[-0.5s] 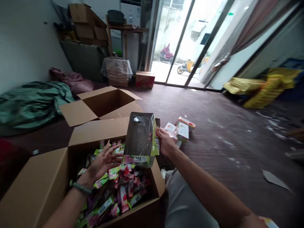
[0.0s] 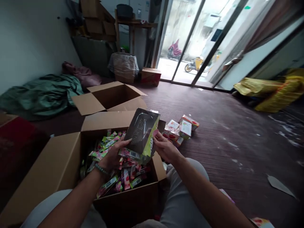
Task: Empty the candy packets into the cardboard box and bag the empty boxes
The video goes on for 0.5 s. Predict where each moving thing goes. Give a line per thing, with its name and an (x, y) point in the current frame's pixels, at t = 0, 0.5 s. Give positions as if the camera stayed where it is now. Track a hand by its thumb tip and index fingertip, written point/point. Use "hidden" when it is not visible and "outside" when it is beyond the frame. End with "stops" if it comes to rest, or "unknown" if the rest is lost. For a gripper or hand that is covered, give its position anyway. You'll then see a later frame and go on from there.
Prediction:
green lime and guava candy box: (142, 135) (129, 139)
left hand: (132, 141)/(135, 135) (112, 142)/(115, 130)
right hand: (154, 139)/(150, 134) (115, 163)/(119, 162)

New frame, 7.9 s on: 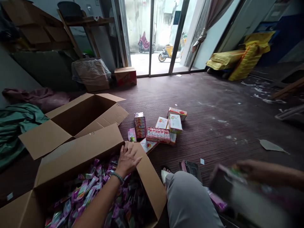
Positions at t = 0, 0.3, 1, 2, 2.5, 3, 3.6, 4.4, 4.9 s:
purple passion fruit candy box: (132, 135) (132, 135) (132, 133) (139, 125) (166, 153) stops
red and peach fruit candy box: hidden hidden hidden (124, 140) (124, 140) (123, 144) (125, 138) (96, 165) outside
left hand: (140, 158)/(137, 150) (143, 159)/(140, 160) stops

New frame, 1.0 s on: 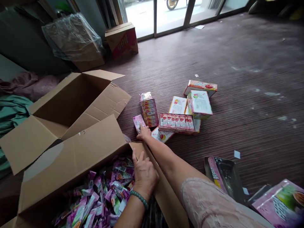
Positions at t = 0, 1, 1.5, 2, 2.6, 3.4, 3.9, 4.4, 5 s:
purple passion fruit candy box: (139, 124) (147, 115) (187, 148) stops
red and peach fruit candy box: hidden (128, 137) (128, 137) (128, 139) (130, 132) (77, 209) hidden outside outside
right hand: (138, 138)/(141, 124) (161, 122)/(152, 107) unknown

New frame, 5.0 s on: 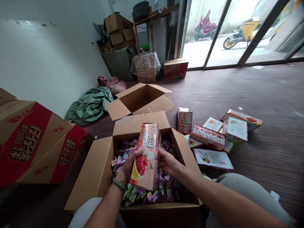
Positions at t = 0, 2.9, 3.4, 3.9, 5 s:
red and peach fruit candy box: (146, 156) (129, 148) (126, 136) (106, 157) (97, 144)
right hand: (156, 148)/(154, 147) (148, 142)/(150, 148) (148, 144)/(148, 150) (134, 149)/(136, 153) (125, 154)/(127, 156)

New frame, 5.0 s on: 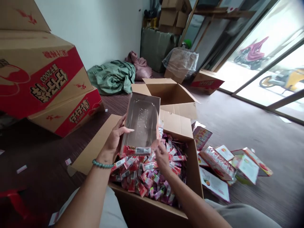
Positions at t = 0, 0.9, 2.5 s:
red and peach fruit candy box: (142, 124) (159, 158) hidden
left hand: (132, 129)/(133, 115) (134, 158)/(146, 133) (210, 185)/(201, 166)

